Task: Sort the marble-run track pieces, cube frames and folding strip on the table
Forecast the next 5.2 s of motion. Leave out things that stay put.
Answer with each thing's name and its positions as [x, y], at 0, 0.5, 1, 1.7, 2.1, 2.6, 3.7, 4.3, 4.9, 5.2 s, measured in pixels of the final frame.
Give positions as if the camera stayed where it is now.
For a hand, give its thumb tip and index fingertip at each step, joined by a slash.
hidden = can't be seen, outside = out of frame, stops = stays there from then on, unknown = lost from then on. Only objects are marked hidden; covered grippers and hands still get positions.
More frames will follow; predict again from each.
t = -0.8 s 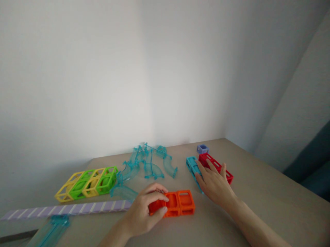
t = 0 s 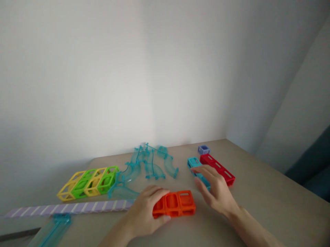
orange cube frame column: [173, 204] [169, 189] [164, 179] [165, 180] [165, 178] [165, 179] [169, 177] [170, 187] [172, 181] [170, 184]
left hand: [167, 217]/[170, 193] [164, 199]/[163, 180] [158, 186]/[154, 171] [158, 188]/[157, 171] [159, 189]/[158, 171] [158, 190]/[158, 171] [151, 181]/[150, 170] [159, 190]/[157, 178] [156, 191]/[157, 176] [163, 194]/[159, 177]
right hand: [195, 180]/[190, 171] [181, 192]/[180, 178] [176, 182]/[175, 168] [173, 188]/[170, 174] [174, 186]/[172, 172] [175, 189]/[170, 172] [180, 175]/[178, 164] [180, 180]/[176, 163] [182, 176]/[180, 160] [179, 180]/[178, 161]

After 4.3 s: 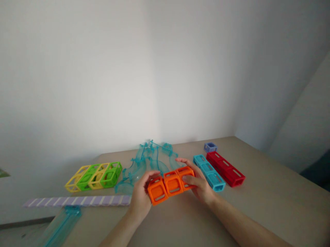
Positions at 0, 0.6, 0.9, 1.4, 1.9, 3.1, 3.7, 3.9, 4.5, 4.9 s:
orange cube frame column: [172, 185] [174, 179] [172, 181] [172, 182] [173, 180] [192, 182] [198, 182] [198, 179] [209, 178] [198, 185]
light blue cube frame column: [209, 172] [209, 172] [209, 172] [209, 172] [209, 172] [209, 172] [220, 169] stops
left hand: [161, 186]/[160, 175] [157, 187]/[159, 173] [165, 191]/[161, 174] [166, 193]/[163, 178] [167, 192]/[167, 179] [170, 198]/[170, 180] [170, 198]/[173, 187] [170, 198]/[174, 189] [171, 200]/[175, 194] [184, 199]/[190, 177]
right hand: [183, 178]/[179, 160] [185, 173]/[183, 157] [182, 178]/[181, 158] [184, 180]/[181, 159] [184, 177]/[177, 171] [184, 167]/[192, 156] [191, 166]/[196, 171] [191, 165]/[196, 168] [201, 164]/[207, 167] [191, 168]/[196, 171]

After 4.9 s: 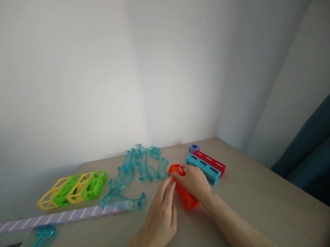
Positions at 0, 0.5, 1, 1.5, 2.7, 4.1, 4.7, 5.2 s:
orange cube frame column: [184, 187] [188, 184] [186, 177] [186, 175] [186, 177] [190, 182] [181, 183] [180, 178]
red cube frame column: [209, 162] [209, 162] [211, 172] [210, 171] [215, 170] stops
small purple cube frame: [194, 149] [194, 149] [194, 149] [194, 149] [194, 149] [212, 142] stops
left hand: [169, 202]/[174, 180] [180, 188]/[182, 175] [204, 189]/[203, 172] [204, 185]/[204, 165] [204, 187]/[204, 165] [200, 180]/[196, 159] [186, 170]/[188, 169] [184, 164]/[186, 165]
right hand: [177, 171]/[182, 174] [184, 164]/[189, 167] [208, 164]/[208, 164] [211, 163]/[203, 161] [218, 155]/[211, 151] [214, 146]/[209, 144] [202, 165]/[196, 160] [205, 165]/[198, 160]

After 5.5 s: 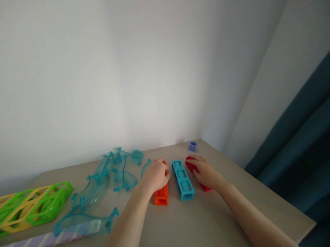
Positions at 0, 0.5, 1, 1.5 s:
orange cube frame column: [161, 185] [165, 188] [168, 190] [168, 190]
left hand: [170, 173]/[169, 176] [170, 172]/[169, 171] [173, 175]/[170, 175] [191, 184]/[189, 168]
right hand: [195, 169]/[185, 162] [180, 180]/[173, 174] [189, 169]/[181, 165] [197, 169]/[189, 159]

